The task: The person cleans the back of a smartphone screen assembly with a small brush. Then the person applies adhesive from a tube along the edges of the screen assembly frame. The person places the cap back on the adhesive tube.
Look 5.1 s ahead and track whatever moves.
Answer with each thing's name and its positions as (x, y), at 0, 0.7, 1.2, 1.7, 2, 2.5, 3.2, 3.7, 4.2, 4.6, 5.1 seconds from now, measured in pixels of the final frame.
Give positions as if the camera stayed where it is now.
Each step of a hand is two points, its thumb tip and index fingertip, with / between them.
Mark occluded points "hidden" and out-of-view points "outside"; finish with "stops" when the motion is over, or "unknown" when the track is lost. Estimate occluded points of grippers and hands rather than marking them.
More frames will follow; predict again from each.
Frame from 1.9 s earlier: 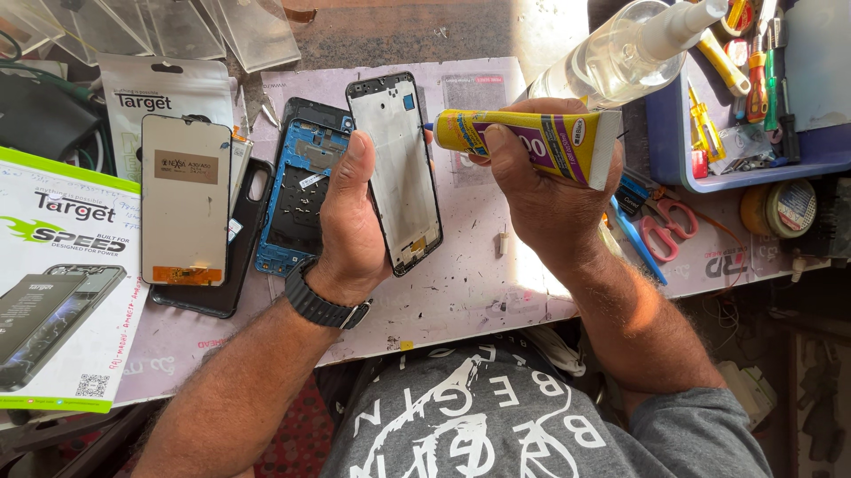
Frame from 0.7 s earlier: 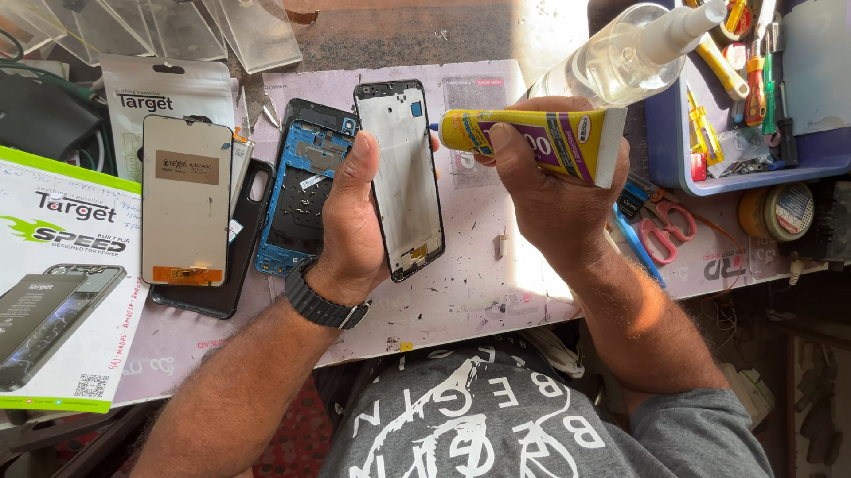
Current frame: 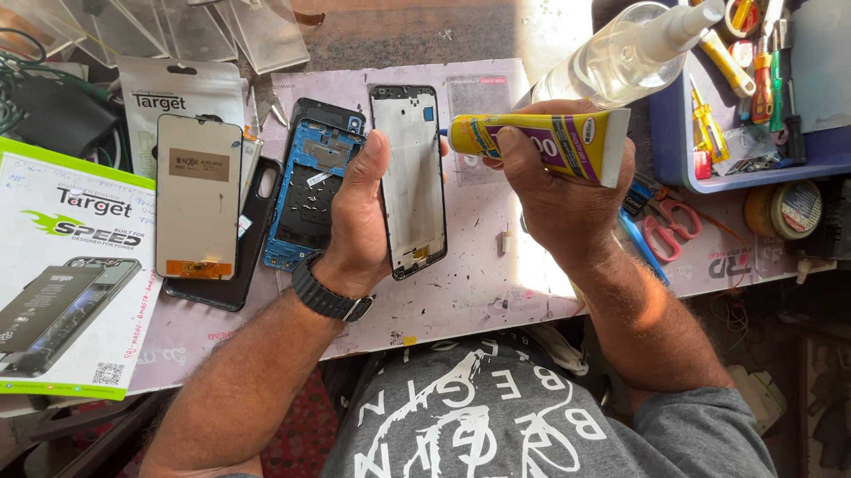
yellow and purple adhesive tube: (544, 142) (550, 140) (548, 148) (549, 134) (548, 132) (547, 145) (551, 127) (554, 116) (553, 109) (552, 117) (555, 107)
right hand: (509, 131)/(515, 119) (517, 130)/(525, 115) (516, 138)/(521, 126) (517, 123)/(524, 109) (515, 118)/(522, 106) (513, 132)/(519, 121) (519, 115)/(525, 101) (518, 107)/(526, 93) (518, 102)/(525, 87) (518, 107)/(524, 96) (521, 96)/(530, 83)

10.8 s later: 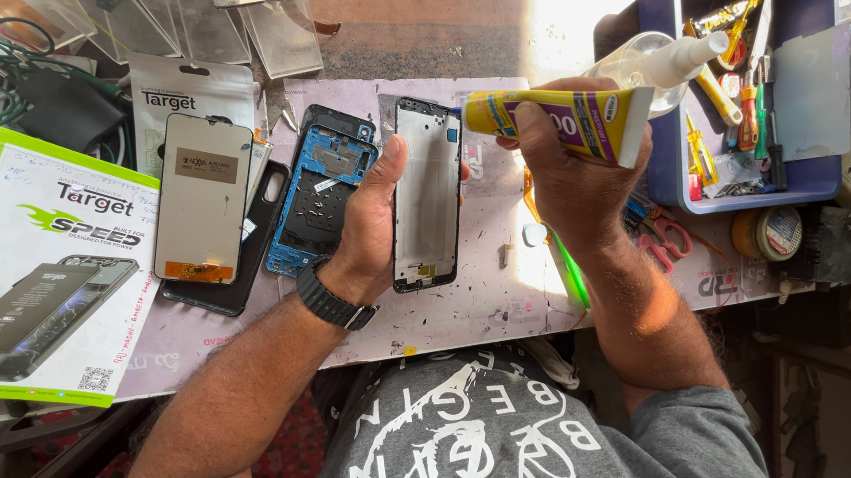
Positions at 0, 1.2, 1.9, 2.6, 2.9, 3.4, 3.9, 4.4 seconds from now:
right hand: (527, 107)/(537, 95) (516, 108)/(527, 93) (523, 108)/(530, 94) (515, 107)/(525, 91) (515, 105)/(525, 90) (510, 105)/(521, 94) (519, 112)/(530, 99) (511, 108)/(522, 94)

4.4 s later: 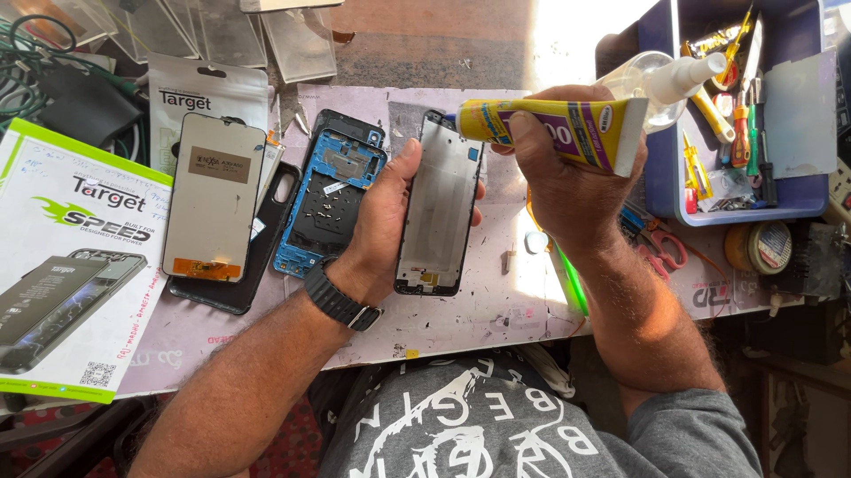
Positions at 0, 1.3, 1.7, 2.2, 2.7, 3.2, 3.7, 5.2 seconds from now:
yellow and purple adhesive tube: (556, 129) (565, 132) (557, 127) (555, 126) (555, 125) (552, 128) (558, 127) (554, 151)
left hand: (408, 138)/(470, 166) (407, 138)/(470, 168) (412, 138)/(475, 168) (414, 139)/(477, 168) (414, 138)/(475, 168) (417, 139)/(477, 168) (417, 140)/(480, 169) (418, 142)/(487, 174)
right hand: (522, 114)/(533, 102) (535, 116)/(542, 104) (523, 114)/(534, 102) (524, 114)/(534, 107) (524, 113)/(535, 100) (519, 115)/(533, 101) (524, 115)/(536, 103) (522, 138)/(535, 127)

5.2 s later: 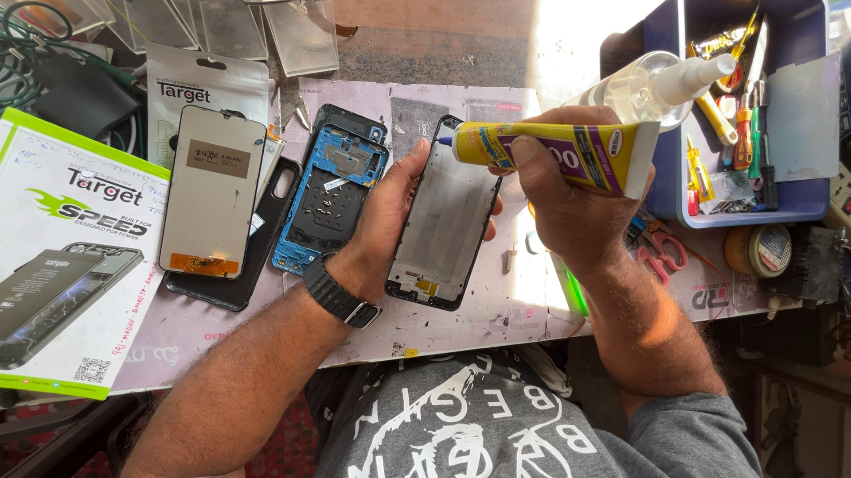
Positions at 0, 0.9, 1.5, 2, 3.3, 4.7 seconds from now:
yellow and purple adhesive tube: (557, 153) (567, 136) (557, 162) (558, 166) (566, 140) (554, 183)
right hand: (526, 139)/(539, 129) (532, 127)/(547, 112) (523, 155)/(539, 148) (523, 154)/(539, 148) (535, 133)/(549, 126) (520, 180)/(531, 165)

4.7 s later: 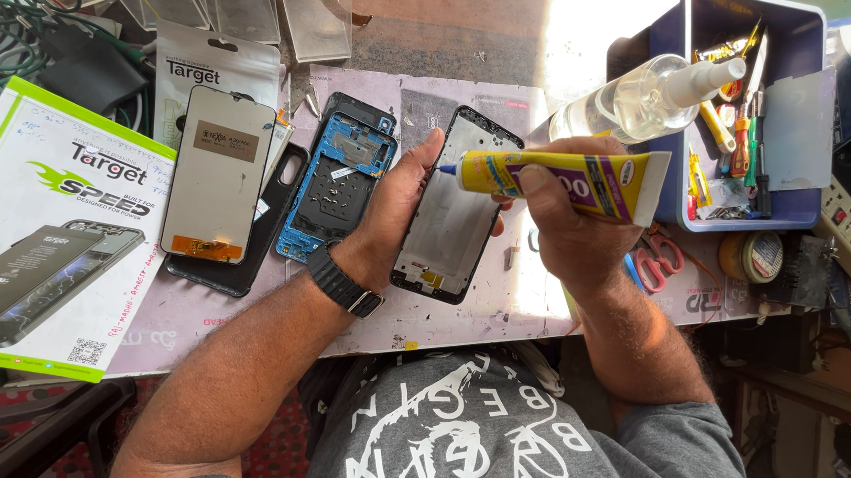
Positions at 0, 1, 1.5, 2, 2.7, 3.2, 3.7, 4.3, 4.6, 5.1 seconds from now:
yellow and purple adhesive tube: (566, 181) (556, 202) (559, 197) (566, 190) (552, 212) (556, 208) (552, 216) (562, 202) (563, 194) (559, 219)
left hand: (432, 132)/(498, 173) (433, 132)/(496, 163) (433, 131)/(498, 167) (434, 131)/(499, 176) (433, 132)/(496, 158) (433, 132)/(494, 160) (430, 129)/(493, 159) (432, 129)/(495, 160) (432, 130)/(496, 163) (434, 132)/(492, 156)
right hand: (533, 176)/(544, 163) (523, 193)/(533, 180) (528, 189)/(540, 179) (534, 180)/(547, 168) (522, 201)/(534, 188) (524, 201)/(536, 184) (523, 208)/(534, 198) (531, 196)/(546, 185) (534, 189)/(546, 176) (529, 212)/(544, 199)

